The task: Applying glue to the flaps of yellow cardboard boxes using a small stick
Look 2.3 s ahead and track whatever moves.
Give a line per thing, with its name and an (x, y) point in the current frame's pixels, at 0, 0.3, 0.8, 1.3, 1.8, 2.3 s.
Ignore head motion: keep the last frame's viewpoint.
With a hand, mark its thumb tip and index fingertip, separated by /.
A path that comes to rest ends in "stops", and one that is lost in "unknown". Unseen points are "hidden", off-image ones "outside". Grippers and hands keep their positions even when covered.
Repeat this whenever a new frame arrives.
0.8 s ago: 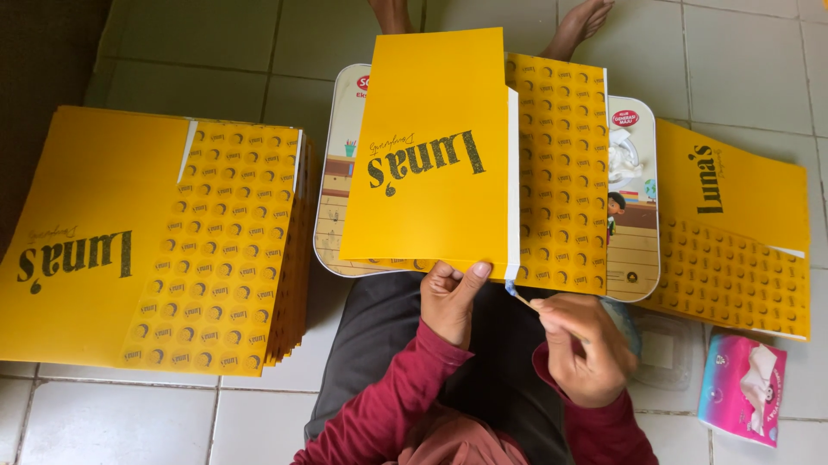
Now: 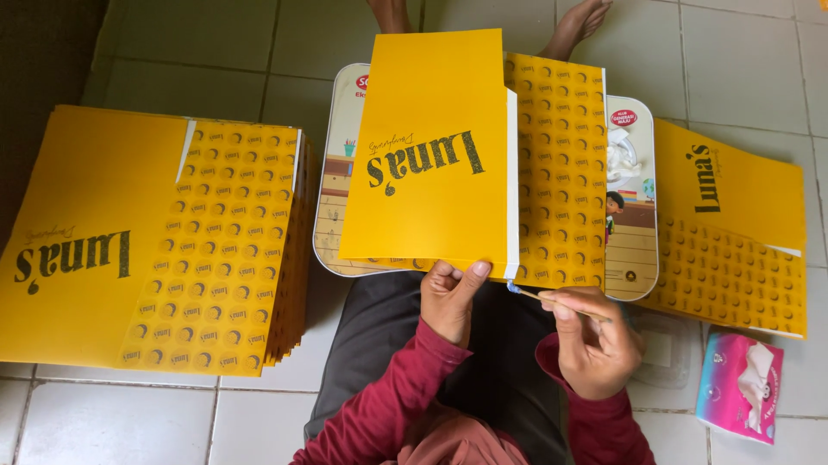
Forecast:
small blue-tipped glue stick: (533, 296) (548, 265) (522, 267) (519, 229) (517, 204) (514, 183)
left hand: (485, 266)/(451, 287) (484, 268)/(457, 280) (485, 273)/(484, 253) stops
right hand: (556, 304)/(561, 298) (588, 279)/(591, 277) (539, 258)/(534, 255) (531, 215)/(529, 215) (528, 189)/(527, 191) (524, 167)/(520, 166)

